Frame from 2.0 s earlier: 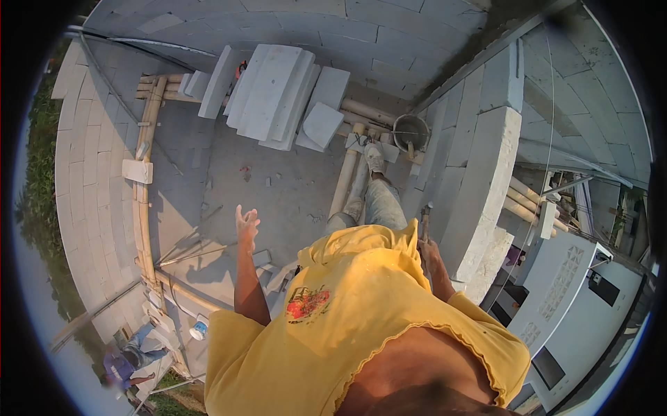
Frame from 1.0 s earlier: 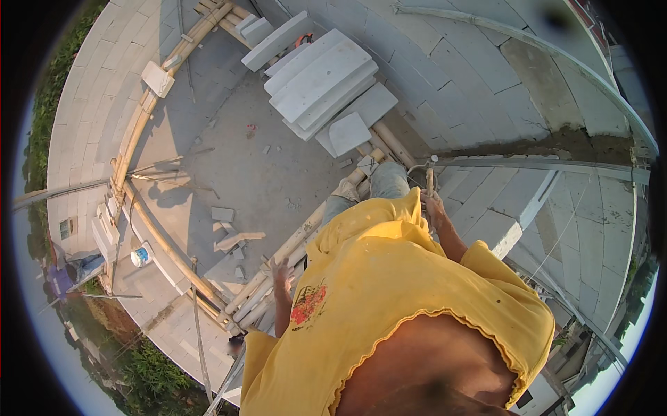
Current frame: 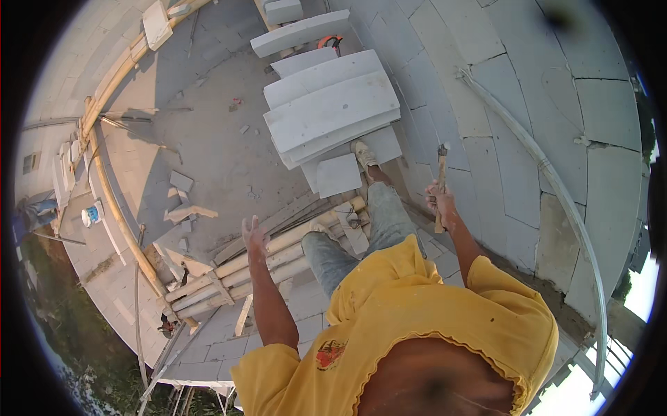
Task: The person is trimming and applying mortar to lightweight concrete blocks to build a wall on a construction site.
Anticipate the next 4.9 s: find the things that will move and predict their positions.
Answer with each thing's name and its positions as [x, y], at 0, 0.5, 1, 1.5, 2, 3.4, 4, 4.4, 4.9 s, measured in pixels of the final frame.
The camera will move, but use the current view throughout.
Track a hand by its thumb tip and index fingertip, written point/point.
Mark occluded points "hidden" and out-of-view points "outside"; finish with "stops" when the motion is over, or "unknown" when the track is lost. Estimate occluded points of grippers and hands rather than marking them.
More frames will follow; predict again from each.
claw hammer with wooden handle: [441, 181] [433, 115] [414, 102] [397, 79] [374, 53] [364, 63] [363, 63] [366, 77] [371, 66]
long white lightweight concrete block: [331, 112] [331, 112] [336, 118] [348, 112] [357, 110] stops
left hand: [255, 216]/[246, 219] [266, 151]/[266, 159] [278, 139]/[277, 151] [328, 184]/[342, 189] [356, 175]/[356, 184] [376, 167]/[351, 152] [373, 141]/[348, 123] stops
right hand: [431, 187]/[433, 182] [423, 115]/[426, 115] [406, 102]/[410, 103] [340, 46]/[346, 40] [364, 55]/[372, 55] [358, 61]/[365, 65] [359, 59]/[362, 66] [362, 80]/[369, 86] [366, 62]/[372, 68]

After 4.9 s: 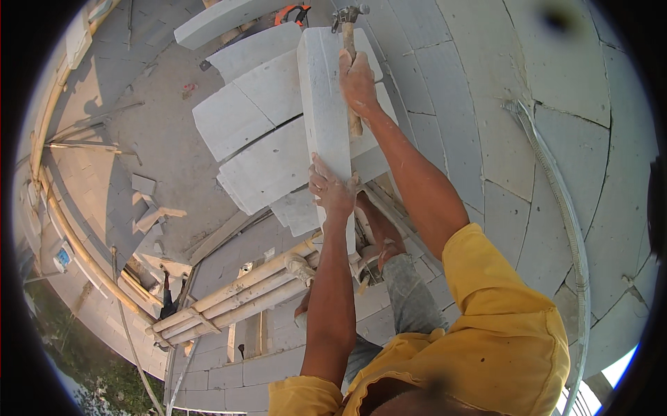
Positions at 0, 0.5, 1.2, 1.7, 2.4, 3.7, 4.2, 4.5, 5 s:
claw hammer with wooden handle: [350, 58] [338, 50] [353, 56] [336, 50] [336, 53] [343, 51] [348, 34] [340, 44] [337, 48]
right hand: [341, 52]/[351, 60] [328, 46]/[340, 55] [344, 57]/[355, 66] [326, 48]/[340, 56] [328, 52]/[340, 60] [334, 50]/[346, 61] [329, 37]/[343, 47] [328, 41]/[344, 48] [326, 45]/[344, 52]

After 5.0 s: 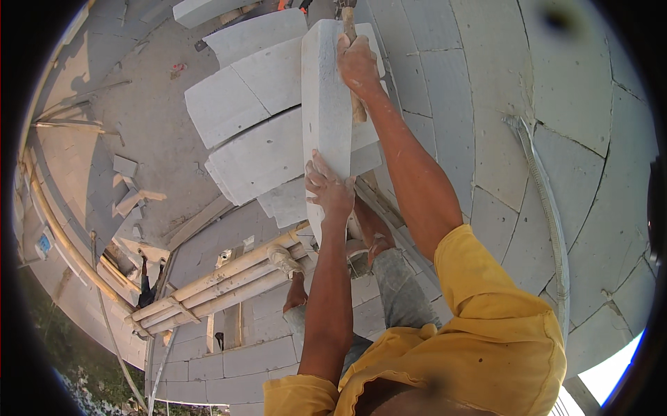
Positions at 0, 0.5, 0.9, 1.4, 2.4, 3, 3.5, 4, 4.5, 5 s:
claw hammer with wooden handle: [350, 44] [353, 47] [349, 47] [348, 78] [372, 33] [372, 33] [360, 40] [353, 45] [353, 91] [357, 43]
right hand: [340, 40]/[356, 49] [344, 45]/[348, 56] [338, 45]/[351, 53] [338, 86]/[351, 91] [361, 23]/[375, 8] [355, 31]/[369, 14] [352, 36]/[365, 14] [343, 38]/[360, 19] [344, 93]/[362, 69] [346, 42]/[366, 23]

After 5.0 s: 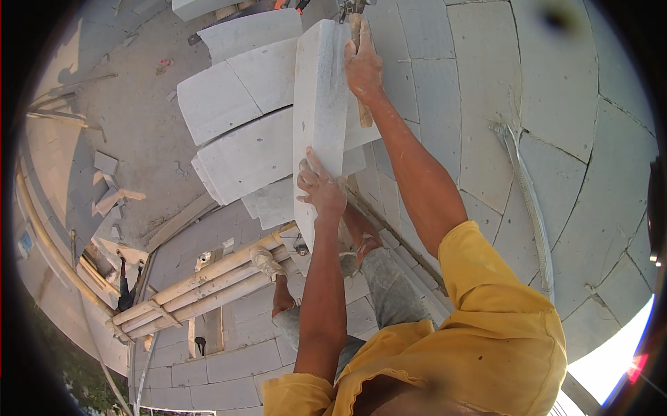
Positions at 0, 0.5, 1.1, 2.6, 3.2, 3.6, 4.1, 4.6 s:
claw hammer with wooden handle: [356, 46] [351, 86] [368, 56] [357, 124] [376, 55] [369, 55] [373, 98] [380, 94]
right hand: [346, 44]/[367, 27] [343, 92]/[361, 67] [363, 51]/[388, 33] [347, 123]/[369, 102] [368, 48]/[382, 33] [359, 56]/[376, 35] [363, 98]/[386, 81] [370, 97]/[388, 77]

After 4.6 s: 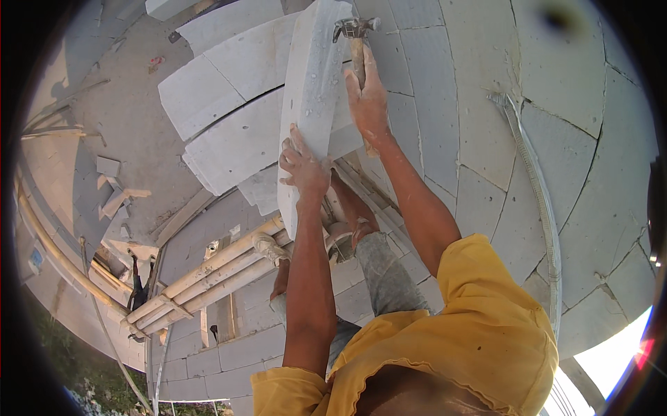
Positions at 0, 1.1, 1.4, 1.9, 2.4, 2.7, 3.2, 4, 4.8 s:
claw hammer with wooden handle: [360, 71] [344, 108] [358, 100] [354, 31] [345, 39] [348, 67] [344, 33] [338, 65] [340, 31]
right hand: [348, 74]/[367, 52] [340, 106]/[358, 89] [351, 97]/[366, 80] [346, 20]/[371, 3] [337, 35]/[362, 15] [341, 57]/[362, 38] [338, 25]/[359, 9] [330, 62]/[354, 37] [329, 26]/[355, 6]

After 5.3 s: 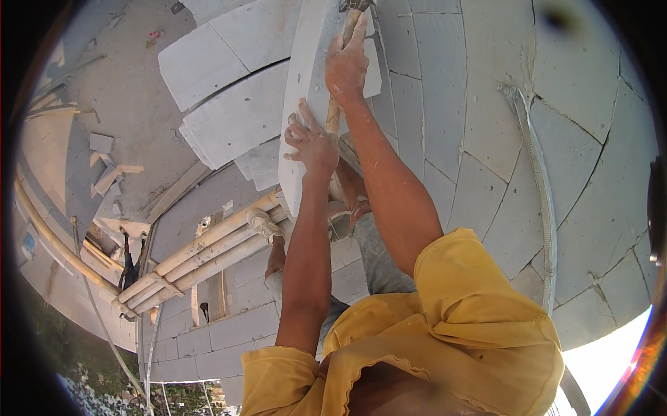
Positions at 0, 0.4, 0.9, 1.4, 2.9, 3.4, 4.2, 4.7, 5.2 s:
claw hammer with wooden handle: [344, 46] [334, 83] [348, 46] [358, 38] [359, 6] [355, 55] [346, 106] [354, 90] [359, 68]
right hand: [335, 40]/[365, 19] [324, 77]/[351, 51] [333, 44]/[361, 20] [347, 42]/[370, 18] [347, 5]/outside [342, 61]/[363, 36] [336, 103]/[359, 75] [347, 82]/[369, 58] [351, 68]/[367, 45]

